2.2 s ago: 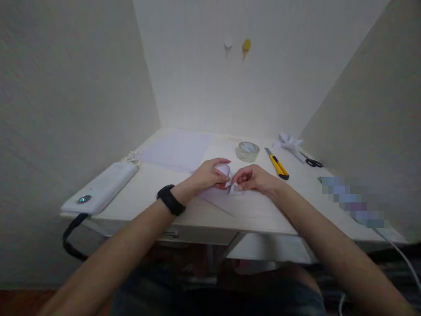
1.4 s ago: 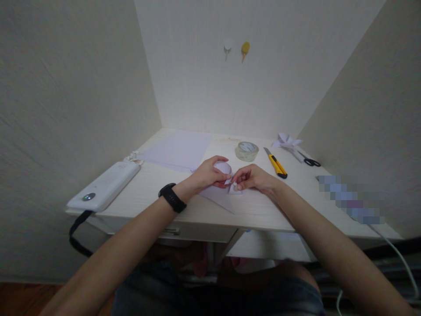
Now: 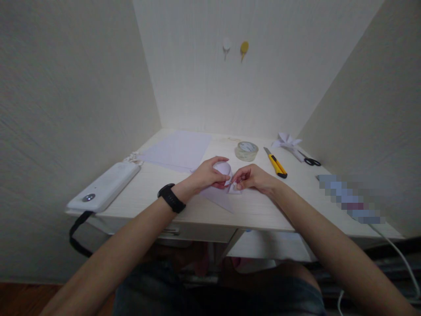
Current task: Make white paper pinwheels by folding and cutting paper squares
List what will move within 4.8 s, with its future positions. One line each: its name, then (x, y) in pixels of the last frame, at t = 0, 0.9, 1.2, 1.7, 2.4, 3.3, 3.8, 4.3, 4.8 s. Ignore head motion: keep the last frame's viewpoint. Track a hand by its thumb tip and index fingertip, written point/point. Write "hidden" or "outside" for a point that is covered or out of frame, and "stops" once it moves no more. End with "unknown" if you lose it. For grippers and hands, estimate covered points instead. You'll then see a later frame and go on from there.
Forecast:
left hand: (231, 180)/(228, 161) (229, 183)/(228, 162) (229, 183)/(228, 162) (229, 184)/(227, 163) (227, 186)/(229, 164) (226, 185)/(226, 174) (225, 185)/(227, 176) (229, 182)/(229, 173) (228, 181)/(230, 172)
right hand: (236, 191)/(233, 183) (236, 193)/(226, 175) (237, 193)/(227, 177) (235, 194)/(230, 179) (233, 194)/(230, 182) (234, 192)/(232, 186) (233, 190)/(233, 185) (232, 186)/(231, 176) (235, 176)/(232, 174)

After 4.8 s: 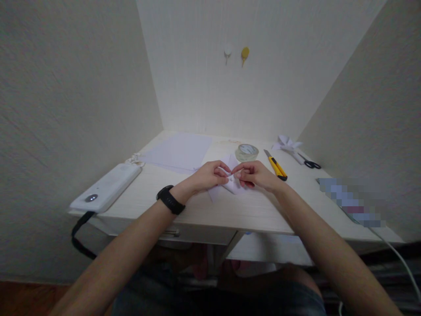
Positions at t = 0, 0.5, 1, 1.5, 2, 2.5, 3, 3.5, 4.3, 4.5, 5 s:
white paper pinwheel: (230, 181) (226, 176) (223, 175) (222, 177) (226, 176) stops
left hand: (229, 183)/(230, 174) (224, 171)/(224, 165) (220, 162)/(223, 154) (221, 166)/(223, 164) (226, 170)/(226, 162) (226, 175)/(228, 162) stops
right hand: (235, 178)/(233, 176) (228, 183)/(233, 179) (230, 184)/(234, 179) (230, 182)/(231, 177) (232, 182)/(233, 177) (231, 185)/(232, 180) (231, 184)/(232, 180) (230, 185)/(232, 180) (230, 187)/(228, 181) stops

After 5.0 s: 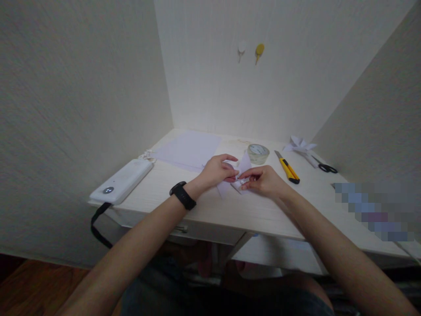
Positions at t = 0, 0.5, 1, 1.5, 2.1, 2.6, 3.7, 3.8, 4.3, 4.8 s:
left hand: (239, 173)/(238, 163) (240, 174)/(239, 164) (239, 172)/(238, 161) (239, 173)/(238, 162) (237, 173)/(235, 160) (237, 176)/(237, 163) (238, 175)/(235, 161) (237, 176)/(230, 162) (220, 159)/(218, 156) (227, 165)/(223, 155)
right hand: (240, 188)/(238, 180) (240, 186)/(239, 178) (240, 183)/(240, 173) (239, 182)/(239, 172) (239, 183)/(242, 172) (240, 183)/(243, 173) (245, 170)/(246, 164) (244, 170)/(245, 166) (241, 179)/(236, 167) (243, 182)/(242, 166)

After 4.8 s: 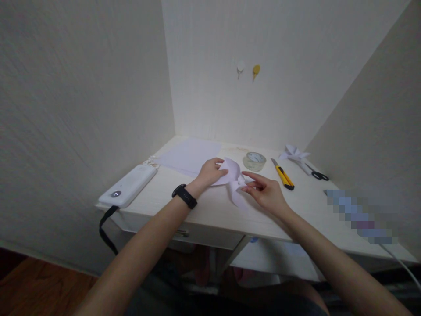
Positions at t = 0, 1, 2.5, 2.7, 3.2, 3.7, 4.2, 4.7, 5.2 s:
left hand: (227, 171)/(223, 162) (222, 169)/(221, 170) (234, 171)/(234, 167) (234, 171)/(234, 166) (235, 173)/(236, 168) (235, 173)/(236, 168) (236, 173)/(237, 164) (236, 174)/(238, 166) (236, 173)/(240, 168)
right hand: (243, 188)/(241, 173) (238, 193)/(242, 191) (236, 185)/(237, 183) (237, 186)/(237, 182) (238, 183)/(238, 182) (238, 182)/(239, 181) (237, 181)/(238, 176) (237, 180)/(239, 176) (238, 177)/(242, 174)

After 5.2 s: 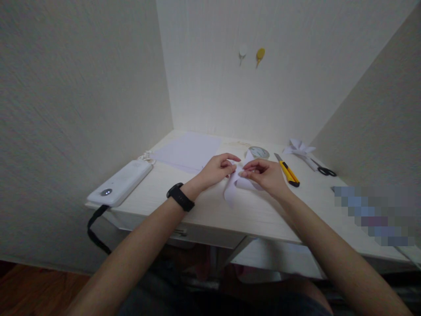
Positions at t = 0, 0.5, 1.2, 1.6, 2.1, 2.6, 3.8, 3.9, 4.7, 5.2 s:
white paper pinwheel: (237, 176) (238, 176) (238, 175) (237, 177) (242, 160) (243, 161) (242, 153) (241, 153) (230, 160) (228, 163)
left hand: (237, 169)/(241, 163) (241, 174)/(240, 163) (235, 175)/(237, 166) (235, 170)/(236, 163) (225, 163)/(230, 169) (246, 170)/(248, 165) (235, 159)/(236, 156) (234, 159)/(236, 156) (224, 156)/(225, 158) (223, 161)/(223, 164)
right hand: (239, 173)/(244, 170) (240, 172)/(244, 168) (241, 174)/(241, 169) (240, 175)/(238, 176) (254, 158)/(254, 160) (252, 157)/(253, 160) (251, 161)/(248, 163) (251, 161)/(249, 162) (280, 171)/(289, 175) (291, 176)/(291, 176)

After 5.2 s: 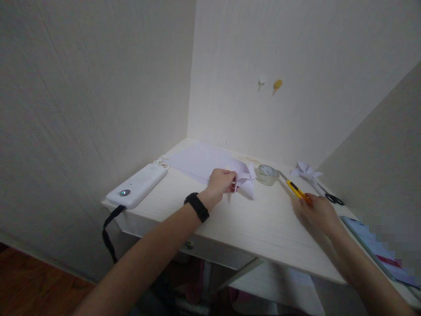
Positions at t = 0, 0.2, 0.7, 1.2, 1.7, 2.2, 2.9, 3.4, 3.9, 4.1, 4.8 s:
white paper pinwheel: (243, 178) (242, 179) (240, 175) (242, 173) (242, 173) (241, 170) (240, 169) (242, 169) stops
yellow utility knife: (296, 190) (305, 197) (284, 213) (266, 197) (261, 193) (261, 191) stops
left hand: (238, 175)/(238, 178) (237, 175)/(237, 178) (237, 174)/(238, 177) (236, 173)/(238, 175) (237, 173)/(236, 174) (235, 174)/(238, 172) (233, 169)/(234, 168) (235, 170)/(237, 172) stops
right hand: (301, 199)/(301, 199) (313, 211)/(313, 200) (299, 241)/(287, 212) (273, 218)/(264, 202) (272, 214)/(261, 203) (271, 213)/(259, 203) stops

